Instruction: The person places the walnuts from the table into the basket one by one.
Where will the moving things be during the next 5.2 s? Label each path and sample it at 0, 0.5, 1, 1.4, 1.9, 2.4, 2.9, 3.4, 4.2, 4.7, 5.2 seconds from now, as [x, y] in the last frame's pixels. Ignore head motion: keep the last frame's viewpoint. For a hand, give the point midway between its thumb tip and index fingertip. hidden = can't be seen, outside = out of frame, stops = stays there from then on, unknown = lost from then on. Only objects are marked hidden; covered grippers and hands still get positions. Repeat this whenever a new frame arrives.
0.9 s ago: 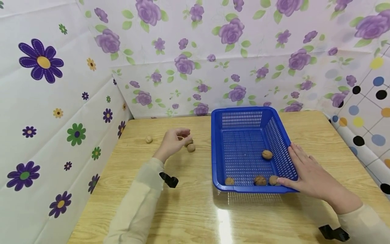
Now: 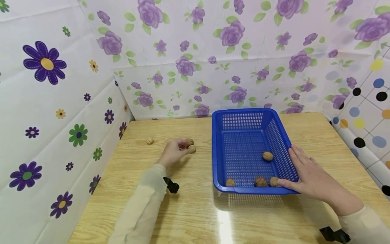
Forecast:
light brown walnut: [192, 148] [192, 149] [192, 148] [193, 146] [210, 139] [232, 137] [247, 131] [250, 132] [232, 168] stops
left hand: [189, 146] [192, 148] [192, 151] [193, 146] [210, 139] [230, 138] [245, 134] [248, 135] [249, 137] [250, 131] [220, 118]

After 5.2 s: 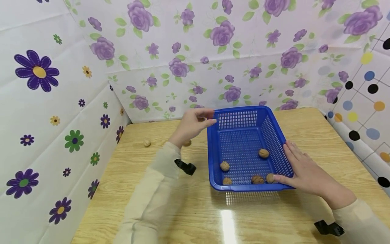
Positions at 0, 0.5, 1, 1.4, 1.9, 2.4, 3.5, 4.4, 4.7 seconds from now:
large round brown walnut: [168, 147] [168, 147] [168, 147] [169, 147] [169, 147] [169, 145] [207, 132] [246, 124] [255, 129]
left hand: [213, 117] [172, 130] [166, 144] [169, 145] [168, 146] [169, 144] [206, 132] [246, 125] [252, 131]

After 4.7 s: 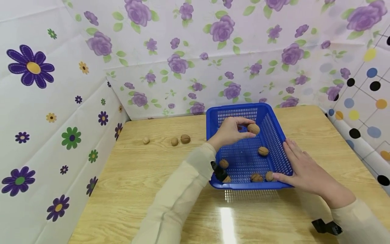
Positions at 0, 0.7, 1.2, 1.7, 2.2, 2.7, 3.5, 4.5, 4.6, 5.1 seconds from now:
large round brown walnut: [254, 129] [268, 160] stops
small tan walnut: [174, 142] [174, 142] [174, 142] [174, 142] [174, 142] [175, 142] [178, 134] [241, 108] [247, 109] [258, 125]
left hand: [251, 129] [253, 137] [251, 132] [222, 121] [184, 129] [174, 138] [179, 134] [240, 109] [246, 109] [258, 125]

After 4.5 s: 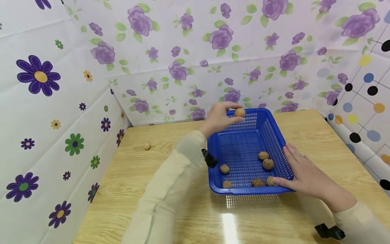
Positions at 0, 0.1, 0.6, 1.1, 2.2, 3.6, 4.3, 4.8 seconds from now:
small tan walnut: [240, 113] [246, 114] [258, 129] [261, 151] hidden [250, 151] stops
left hand: [239, 113] [246, 114] [257, 129] [260, 151] [256, 153] [184, 128] [186, 142] [187, 147]

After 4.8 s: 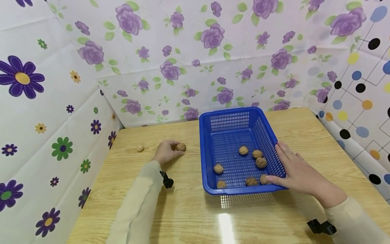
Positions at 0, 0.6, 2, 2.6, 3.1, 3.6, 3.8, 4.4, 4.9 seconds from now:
oval dark brown walnut: [181, 147] [187, 141] [252, 132] [252, 143] [247, 162] [236, 160] stops
left hand: [180, 147] [186, 142] [249, 133] [249, 145] [248, 155] [251, 141] [242, 130] [166, 123] [140, 140]

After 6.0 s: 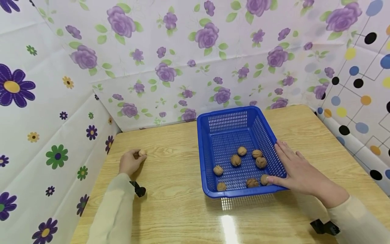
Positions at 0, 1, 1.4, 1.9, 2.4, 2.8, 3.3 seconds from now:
small pale walnut: [142, 153] [184, 139] [208, 128] [248, 121] [252, 134] [252, 142] [252, 148]
left hand: [143, 151] [183, 138] [208, 127] [244, 121] [250, 134] [250, 143] [250, 148]

